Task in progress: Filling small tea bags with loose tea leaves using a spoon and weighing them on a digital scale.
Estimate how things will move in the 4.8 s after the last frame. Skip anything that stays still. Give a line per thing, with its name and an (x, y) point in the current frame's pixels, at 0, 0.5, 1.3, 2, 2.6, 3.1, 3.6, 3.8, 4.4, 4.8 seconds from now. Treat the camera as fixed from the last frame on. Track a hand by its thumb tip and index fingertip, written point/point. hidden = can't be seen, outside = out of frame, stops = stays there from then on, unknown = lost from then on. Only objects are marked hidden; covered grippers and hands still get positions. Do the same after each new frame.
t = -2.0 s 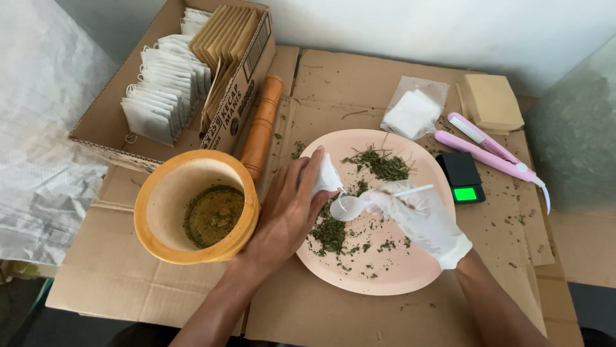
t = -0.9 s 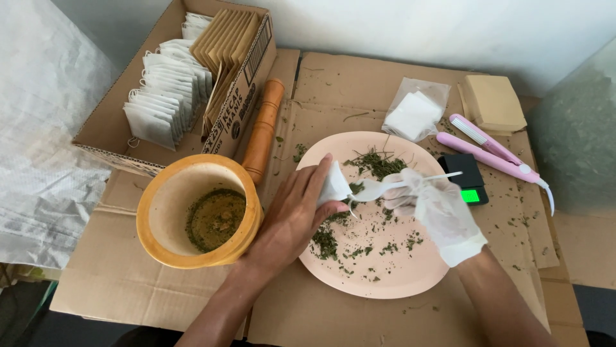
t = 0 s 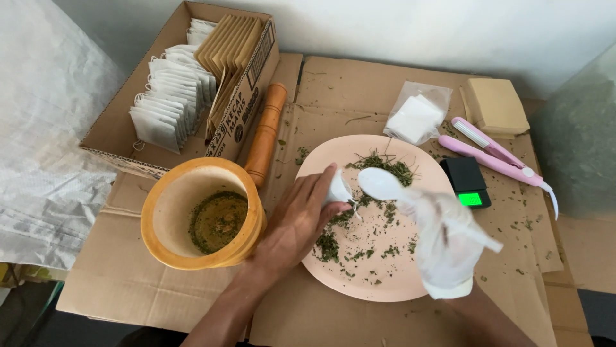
white plastic spoon: (414, 202) (370, 209) (379, 199) (364, 216) (377, 220) (386, 235) (376, 211) (377, 207) (399, 197) (396, 191)
left hand: (350, 207)/(337, 166) (341, 203)/(325, 160) (342, 200)/(326, 159) (342, 203)/(326, 160) (343, 204)/(326, 162) (341, 203)/(327, 162) (342, 205)/(327, 163) (343, 206)/(328, 163) (351, 218)/(340, 178) (340, 210)/(335, 172)
right hand: (406, 182)/(392, 186) (372, 211)/(364, 201) (378, 200)/(367, 197) (366, 233)/(357, 217) (379, 235)/(366, 215) (389, 196)/(382, 209) (376, 194)/(367, 201) (377, 198)/(368, 201) (396, 198)/(387, 191) (402, 200)/(396, 183)

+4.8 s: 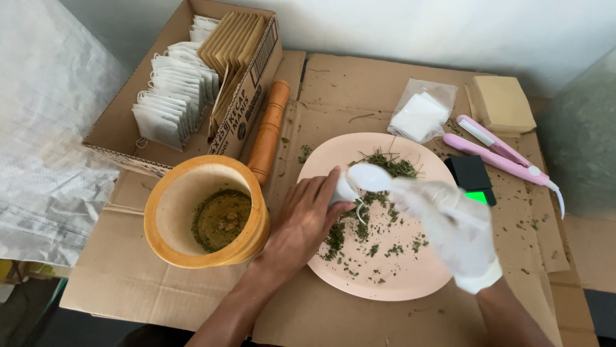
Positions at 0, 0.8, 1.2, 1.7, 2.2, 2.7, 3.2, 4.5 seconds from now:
white plastic spoon: (402, 190) (403, 193) (392, 205) (380, 218) (417, 207) (395, 206) (425, 222) (416, 188)
left hand: (345, 209)/(340, 170) (343, 206)/(335, 164) (349, 204)/(333, 164) (346, 201)/(330, 161) (340, 203)/(330, 163) (346, 204)/(332, 164) (347, 206)/(334, 165) (346, 212)/(345, 168)
right hand: (408, 199)/(401, 182) (412, 215)/(393, 193) (393, 204)/(385, 196) (378, 220)/(370, 216) (417, 205)/(407, 208) (397, 207)/(385, 201) (425, 203)/(415, 220) (428, 185)/(406, 179)

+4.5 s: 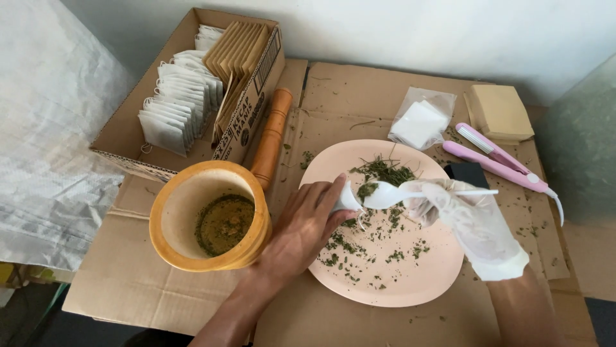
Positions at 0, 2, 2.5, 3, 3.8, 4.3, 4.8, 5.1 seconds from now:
white plastic spoon: (416, 195) (366, 219) (390, 206) (394, 209) (393, 219) (392, 204) (392, 216) (380, 230)
white drawstring tea bag: (347, 198) (333, 184) (334, 185) stops
left hand: (347, 218)/(346, 175) (347, 202)/(332, 167) (346, 202)/(330, 167) stops
right hand: (428, 192)/(406, 186) (367, 215)/(359, 215) (391, 202)/(383, 200) (396, 205)/(385, 200) (393, 205)/(388, 223) (387, 212)/(377, 209) (397, 208)/(384, 216) (382, 209)/(373, 233)

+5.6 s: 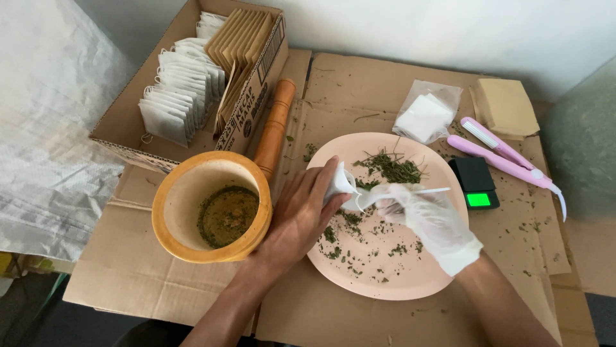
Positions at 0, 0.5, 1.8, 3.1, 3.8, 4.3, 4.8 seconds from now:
white plastic spoon: (387, 195) (412, 192) (421, 228) stops
white drawstring tea bag: (342, 183) (346, 188) (341, 202) (375, 207) (382, 197) (382, 201) (361, 185)
left hand: (351, 199)/(340, 161) (353, 207)/(346, 173) (355, 193)/(336, 194) (362, 208)/(364, 192) (361, 209)/(365, 193) (362, 209)/(362, 206) (345, 194)/(345, 196)
right hand: (389, 186)/(374, 188) (418, 191)/(398, 181) (480, 216)/(478, 211) (368, 214)/(362, 190) (368, 220)/(365, 203) (366, 209)/(361, 190) (414, 193)/(412, 178)

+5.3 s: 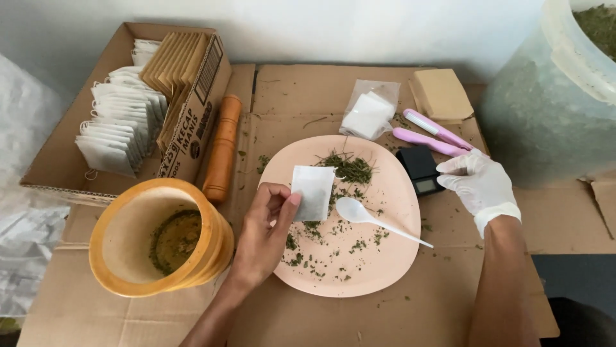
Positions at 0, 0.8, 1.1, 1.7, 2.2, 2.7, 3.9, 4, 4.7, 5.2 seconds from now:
white drawstring tea bag: (312, 193) (331, 199) (336, 201) (333, 202) (326, 216) (327, 215) (334, 222) (336, 228) (366, 191) (420, 162)
left hand: (295, 199)/(294, 201) (318, 208)/(314, 210) (324, 216)/(322, 204) (317, 218)/(321, 216) (316, 231)/(315, 224) (316, 227)/(311, 218) (324, 223)/(316, 237) (329, 229)/(320, 237) (314, 212)/(321, 210) (316, 214)/(321, 201)
right hand: (444, 182)/(441, 171) (337, 212)/(329, 195) (332, 221)/(326, 202) (332, 213)/(322, 195) (320, 239)/(319, 222) (323, 231)/(320, 215) (344, 205)/(337, 183) (338, 210)/(329, 204) (374, 184)/(364, 175) (435, 152)/(457, 128)

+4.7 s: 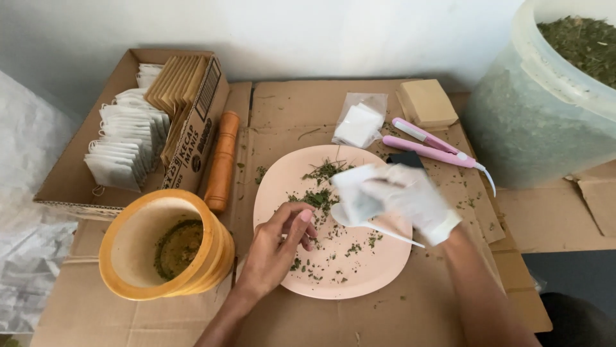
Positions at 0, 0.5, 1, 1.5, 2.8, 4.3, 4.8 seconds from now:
white drawstring tea bag: (357, 194) (412, 164) (409, 165) (410, 164) (71, 125) hidden (87, 189)
left hand: (307, 214)/(315, 213) (309, 216)/(315, 204) (309, 217)/(315, 206) (308, 216)/(314, 206) (77, 125)/(74, 122) (130, 157)/(128, 123) (310, 246)/(316, 227)
right hand: (365, 187)/(356, 179) (423, 155)/(443, 132) (422, 155)/(424, 138) (416, 150)/(407, 129) (134, 134)/(150, 133) (230, 142)/(243, 136) (403, 205)/(404, 191)

